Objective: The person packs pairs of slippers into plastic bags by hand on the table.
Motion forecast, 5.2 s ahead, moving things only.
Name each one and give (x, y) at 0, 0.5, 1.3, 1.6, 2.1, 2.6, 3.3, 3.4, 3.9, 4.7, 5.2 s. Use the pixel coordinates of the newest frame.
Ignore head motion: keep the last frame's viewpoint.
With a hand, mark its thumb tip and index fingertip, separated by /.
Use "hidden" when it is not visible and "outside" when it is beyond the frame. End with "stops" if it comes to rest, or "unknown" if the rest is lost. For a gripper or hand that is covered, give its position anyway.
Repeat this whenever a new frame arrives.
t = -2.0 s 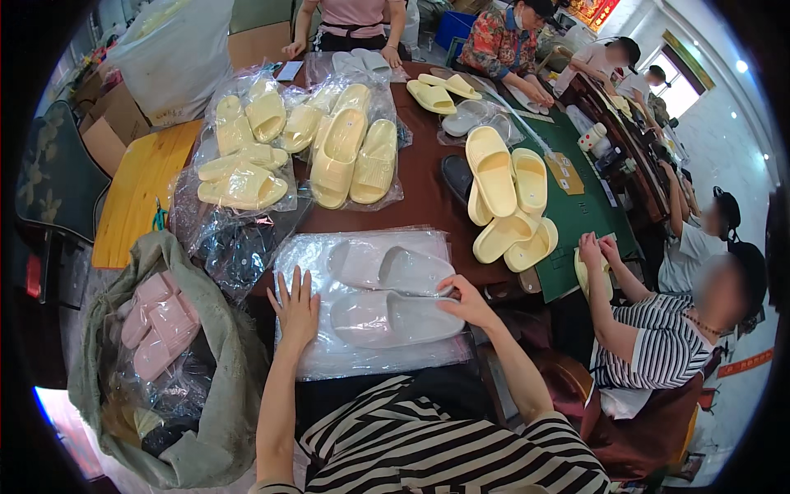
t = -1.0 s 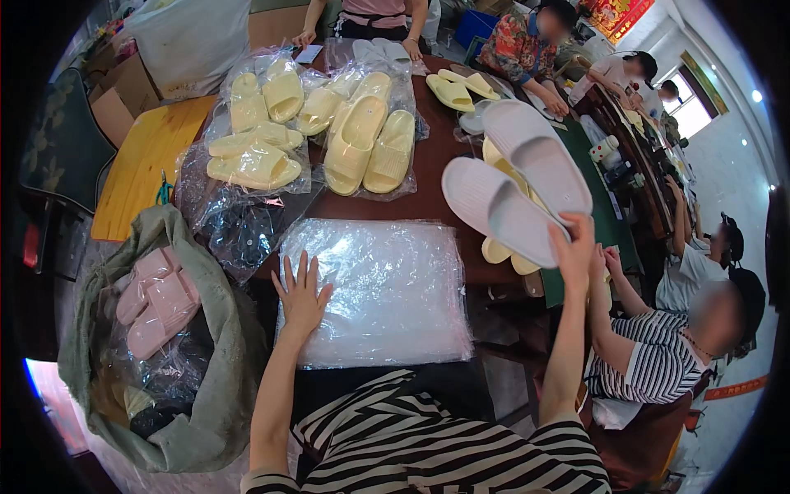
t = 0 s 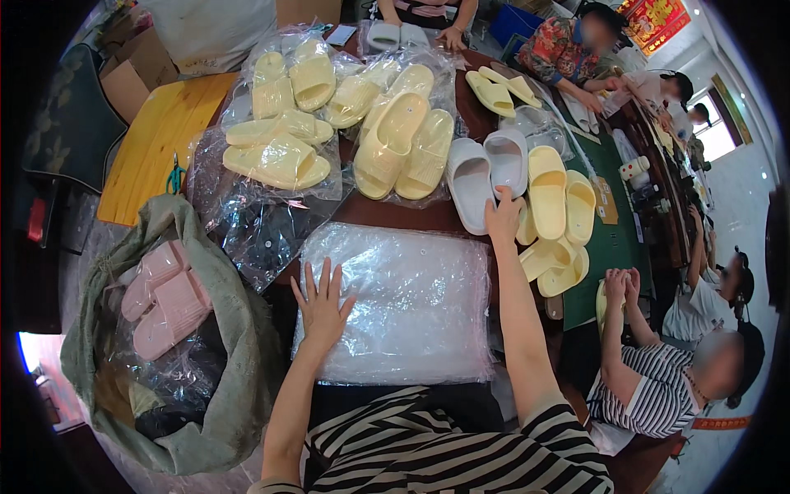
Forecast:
stack of clear plastic bags: (395, 305) (395, 305) (385, 306) (384, 307) (380, 309) (387, 305) (336, 259) (340, 266) (330, 267) (389, 293) (389, 294)
bagged pair of black slippers: (264, 231) (264, 231) (264, 231) (264, 231) (264, 231) (271, 216) (272, 151) (273, 173) (273, 203) stops
left hand: (351, 299)/(337, 268) (353, 295)/(337, 264) (289, 308)/(276, 300) (231, 333)/(228, 321) (252, 318)/(233, 299) (280, 252)/(273, 216) (246, 202)/(241, 179) (250, 215)/(248, 191) (298, 331)/(295, 325) (304, 310)/(311, 301) (305, 303)/(314, 297)
right hand: (489, 202)/(501, 189) (438, 251)/(437, 221) (422, 257)/(422, 230) (415, 257)/(422, 241) (418, 258)/(415, 246) (428, 264)/(418, 256) (345, 194)/(343, 185) (335, 195)/(336, 183) (338, 188)/(342, 186) (424, 251)/(416, 250) (412, 245)/(403, 241)

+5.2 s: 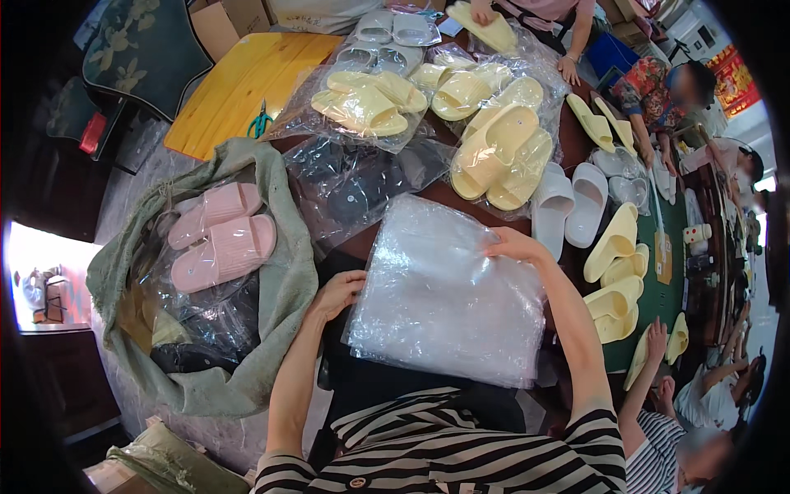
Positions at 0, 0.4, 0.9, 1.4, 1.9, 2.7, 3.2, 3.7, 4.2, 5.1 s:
stack of clear plastic bags: (447, 294) (439, 299) (444, 301) (441, 300) (392, 244) (448, 289) stops
bagged pair of black slippers: (364, 182) (364, 182) (364, 182) (347, 174) (382, 118) (367, 192) (370, 190) (365, 183) stops
pair of yellow slippers: (504, 158) (504, 158) (504, 158) (504, 158) (504, 158) (506, 146) (518, 138) (481, 204) (456, 218) (436, 218)
clear plastic bag: (502, 165) (502, 165) (502, 165) (502, 165) (502, 165) (504, 153) (513, 147) (471, 211) (459, 221) (435, 222)
left hand: (365, 283)/(376, 279) (374, 285)/(373, 268) (367, 281)/(363, 265) (393, 185)/(378, 175) (354, 152)/(342, 142) (367, 238)/(361, 231) (365, 238)/(357, 229) (381, 220)/(410, 223) (399, 239)/(391, 210) (367, 228)/(359, 199)
right hand: (484, 252)/(476, 247) (472, 258)/(474, 237) (461, 254)/(465, 241) (457, 248)/(457, 237) (418, 182)/(420, 172) (480, 170)/(476, 156) (540, 139)/(544, 136) (534, 168)/(529, 158) (525, 225)/(523, 213) (458, 221)/(461, 187)

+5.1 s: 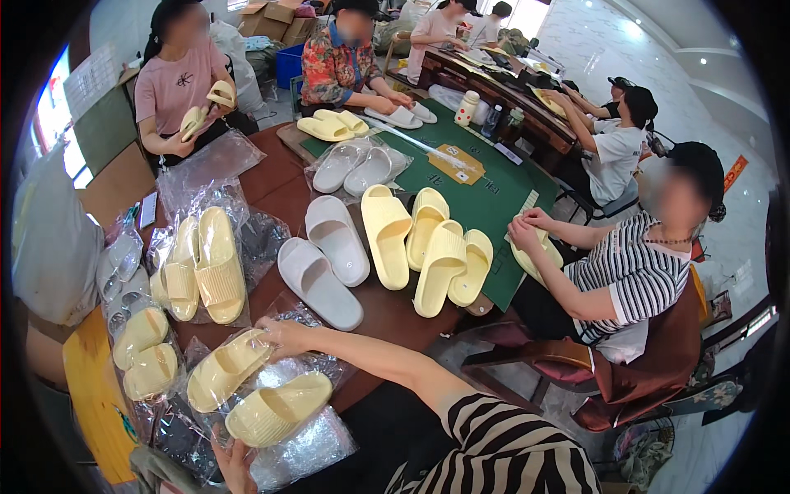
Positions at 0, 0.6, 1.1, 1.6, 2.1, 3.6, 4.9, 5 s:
bagged pair of black slippers: (183, 435) (183, 435) (183, 435) (183, 435) (183, 435) (165, 401) (217, 428) (217, 428)
pair of yellow slippers: (257, 390) (261, 392) (277, 368) (357, 238) (339, 256) stops
clear plastic bag: (269, 380) (272, 378) (270, 369) (245, 378) (256, 384) (284, 398) stops
left hand: (237, 441)/(215, 424) (231, 433)/(206, 420) (216, 420)/(219, 414) (204, 447)/(200, 441) (235, 447)/(206, 428) (137, 450)/(142, 448) outside outside
right hand: (276, 366)/(252, 342) (289, 376)/(273, 354) (317, 366)/(309, 359) (381, 269)/(378, 257) (317, 324)/(297, 301) (216, 377)/(209, 374) (426, 368)/(442, 358) (424, 371)/(440, 359)

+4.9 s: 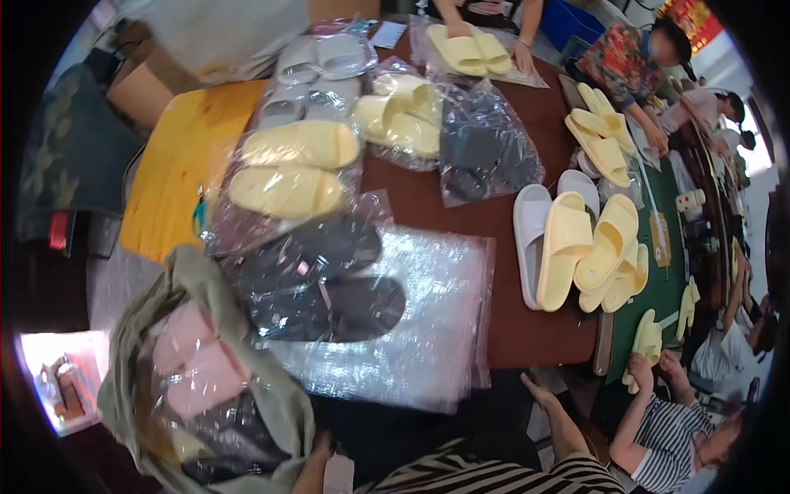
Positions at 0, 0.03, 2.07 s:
left hand: (341, 423)/(341, 418) (340, 429)/(340, 422) (334, 469)/(341, 471)
right hand: (532, 375)/(540, 374) (528, 375)/(538, 374) (490, 490)/(483, 491)

